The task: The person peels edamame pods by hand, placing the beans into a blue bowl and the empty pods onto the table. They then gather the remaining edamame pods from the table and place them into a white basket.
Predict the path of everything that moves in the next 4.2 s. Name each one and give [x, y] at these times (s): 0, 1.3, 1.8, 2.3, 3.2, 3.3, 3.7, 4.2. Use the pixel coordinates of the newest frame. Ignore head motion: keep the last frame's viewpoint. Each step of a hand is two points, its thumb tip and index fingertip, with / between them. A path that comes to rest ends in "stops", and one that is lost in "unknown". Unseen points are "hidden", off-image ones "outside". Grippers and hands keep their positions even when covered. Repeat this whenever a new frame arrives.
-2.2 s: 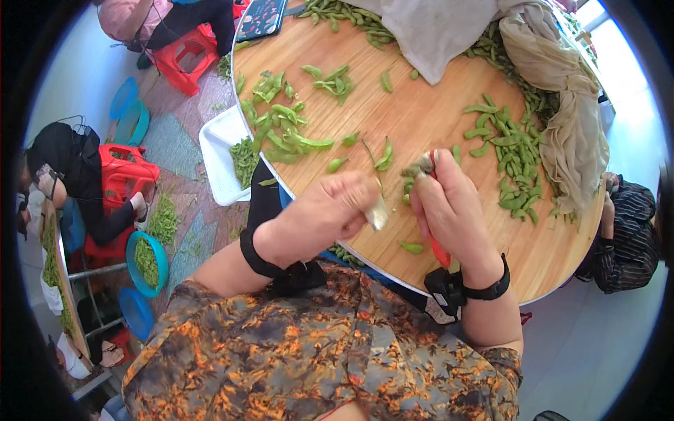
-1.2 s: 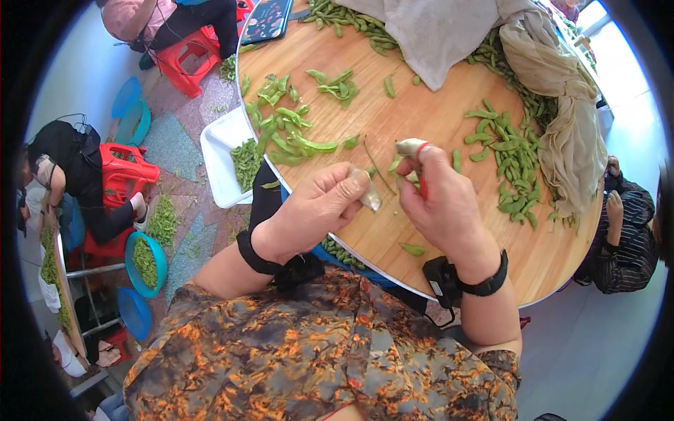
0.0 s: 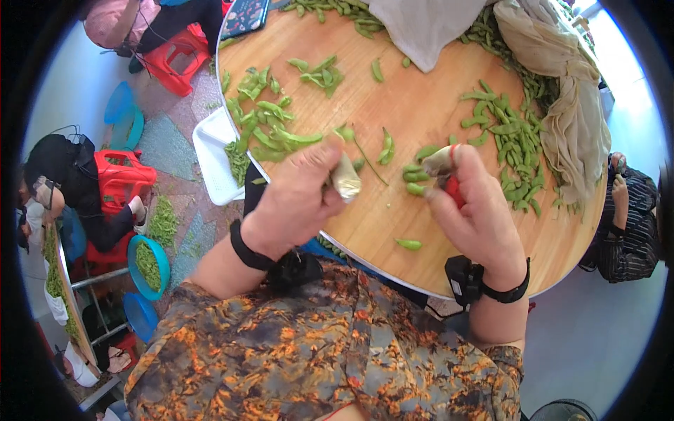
small red-handled knife: [453, 192] [427, 203] [452, 256] [451, 247] [449, 230] [437, 235] [447, 251] [444, 259]
short green edamame pod: hidden [399, 197] [408, 198] [384, 171] [345, 128] stops
long green edamame pod: [453, 141] [453, 141] [453, 141] [453, 141] [423, 169] [409, 166] [406, 187] [408, 204]
left hand: [344, 156]/[344, 182] [391, 208]/[382, 213] [398, 210]/[388, 236] [378, 221]/[371, 251] [390, 174]/[401, 186] [401, 183]/[413, 193] [394, 201]/[391, 214] [388, 206]/[393, 229]
right hand: [429, 198]/[432, 175] [417, 210]/[411, 187] [419, 207]/[416, 195] [390, 224]/[390, 208] [434, 161]/[439, 140] [425, 167]/[433, 147] [425, 199]/[413, 198] [418, 205]/[404, 200]

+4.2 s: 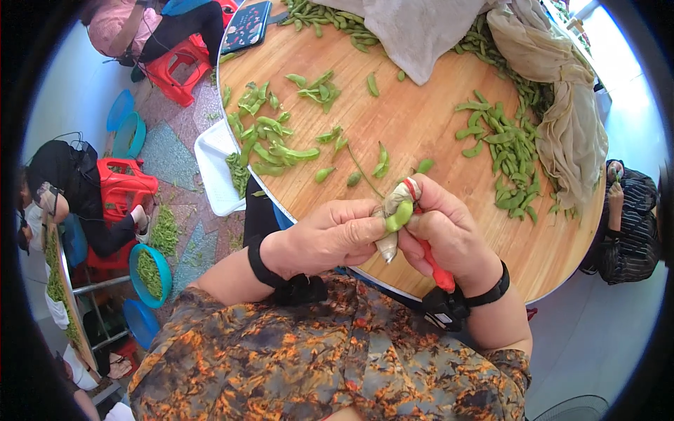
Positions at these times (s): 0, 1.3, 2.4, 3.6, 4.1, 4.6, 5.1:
small red-handled knife: [437, 267] hidden [467, 227] [422, 212] [447, 269] hidden hidden
long green edamame pod: [399, 216] [357, 226] [379, 139] stops
plump green edamame pod: [424, 166] [424, 166] [430, 167] [394, 209] [406, 211] [379, 199] [356, 189]
left hand: [381, 218]/[387, 240] [371, 238]/[380, 240] [343, 248]/[362, 228] [386, 219]/[378, 215] [391, 227]/[390, 236] [370, 243]/[357, 256] [346, 188]/[359, 195]
right hand: [411, 217]/[397, 212] [375, 250]/[379, 232] [439, 165]/[445, 151] [410, 219]/[406, 200] [416, 215]/[412, 198] [373, 239]/[376, 227] [428, 182]/[424, 165]

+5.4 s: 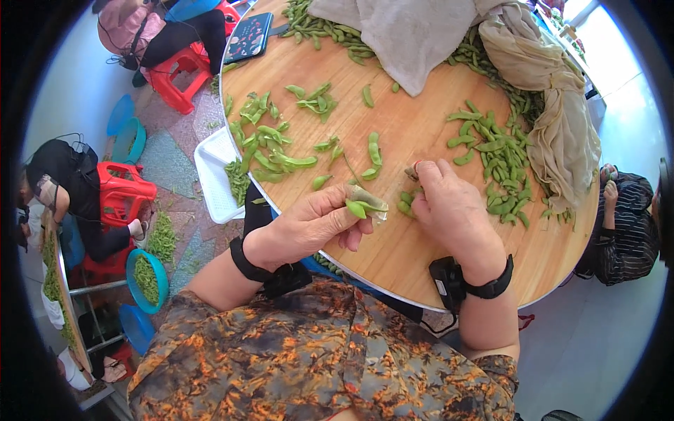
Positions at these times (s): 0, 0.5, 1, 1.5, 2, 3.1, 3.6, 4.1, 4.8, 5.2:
small red-handled knife: hidden [440, 248] [423, 255] [431, 258] [408, 216] [441, 269] [419, 218] [429, 226] [444, 237] [442, 254]
plump green edamame pod: [357, 208] [352, 167] [361, 115] stops
small green edamame pod: hidden hidden [396, 193] [393, 205] [388, 211] [365, 205] [370, 200] [381, 180] [385, 179] [386, 178]
left hand: [357, 209]/[376, 209] [346, 174]/[363, 178] [392, 204]/[401, 204] [386, 219]/[385, 220] [378, 222]/[366, 222] [366, 210]/[369, 226] [365, 200]/[377, 206] [363, 204]/[376, 201] [390, 197]/[402, 197] [397, 216]/[400, 225]
right hand: [425, 192]/[422, 173] [414, 197]/[414, 172] [405, 192]/[400, 180] [407, 198]/[409, 188] [403, 222]/[400, 202] [413, 204]/[412, 199] [394, 213]/[397, 192] [398, 197]/[403, 181] [425, 174]/[427, 162] [421, 201]/[409, 189]

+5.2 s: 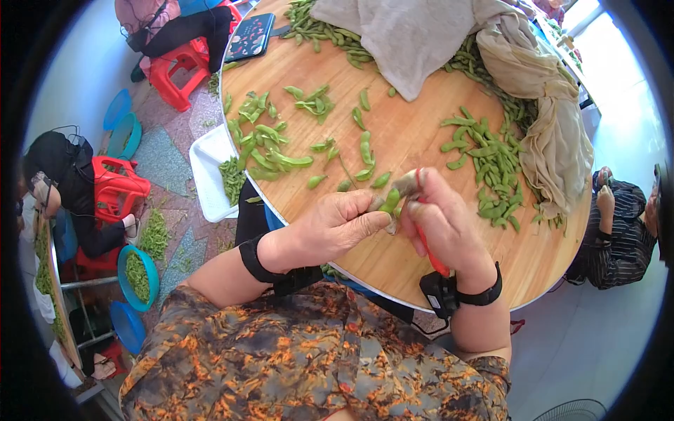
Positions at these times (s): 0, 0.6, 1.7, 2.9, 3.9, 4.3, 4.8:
small red-handled knife: [434, 256] hidden [410, 222] [405, 221] [409, 220] [410, 275] [436, 201]
green edamame pod: [391, 201] [383, 217] [382, 207] [366, 204] [372, 199] [370, 208] [379, 163]
left hand: [391, 217]/[394, 226] [376, 236]/[372, 232] [378, 201]/[375, 232] [379, 204]/[383, 218] [380, 213]/[387, 230] [377, 219]/[391, 231] [331, 171]/[347, 184]
right hand: [415, 203]/[403, 191] [395, 224]/[388, 211] [388, 220]/[396, 207] [392, 214]/[397, 210] [391, 210]/[398, 207] [390, 217]/[388, 221] [428, 199]/[439, 192]

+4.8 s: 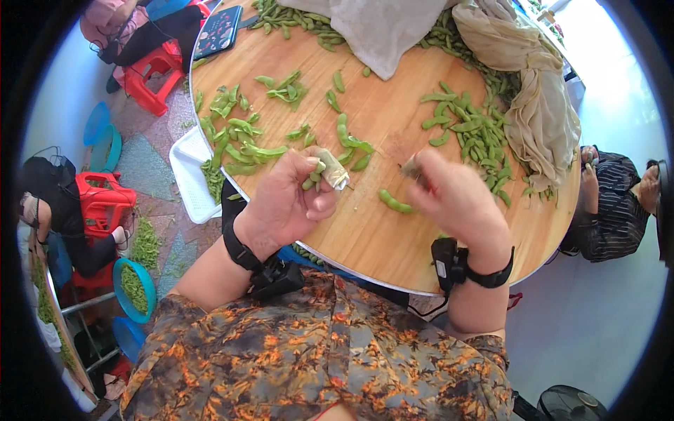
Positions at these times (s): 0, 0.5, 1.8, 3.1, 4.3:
small red-handled knife: [423, 182] [430, 230] [419, 253] [419, 265] [397, 206]
curved green edamame pod: [395, 201] [396, 174] [371, 189] [368, 209] [366, 210]
left hand: [311, 159]/[328, 171] [336, 165]/[357, 168] [358, 210]/[357, 216] [360, 230]/[350, 239] [361, 193]/[369, 223]
right hand: [415, 180]/[426, 173] [404, 173]/[399, 150] [390, 196]/[380, 187] [383, 214]/[371, 209] [380, 214]/[380, 199]

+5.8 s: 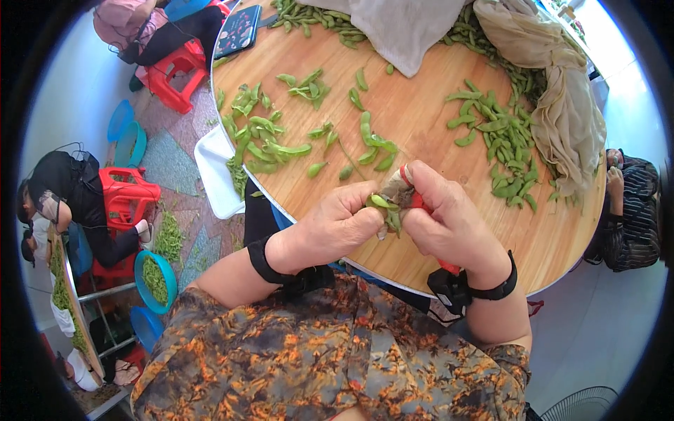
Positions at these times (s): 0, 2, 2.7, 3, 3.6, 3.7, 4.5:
small red-handled knife: [444, 261] hidden [431, 225] [435, 230] [423, 210] [419, 213] [446, 267]
curved green edamame pod: [386, 208] [386, 182] stops
short green edamame pod: hidden hidden [388, 221] [388, 224] [399, 204] [398, 206] [404, 207]
left hand: [385, 213]/[403, 213] [330, 232]/[346, 211] [384, 220]/[383, 244] [381, 217]/[381, 239] [389, 220]/[388, 221] [386, 220]/[385, 219] [391, 223]/[374, 231]
right hand: [408, 211]/[405, 190] [462, 209]/[462, 190] [405, 231]/[395, 186] [410, 226]/[404, 186] [419, 219]/[416, 200] [413, 222]/[410, 202] [418, 211]/[408, 204]

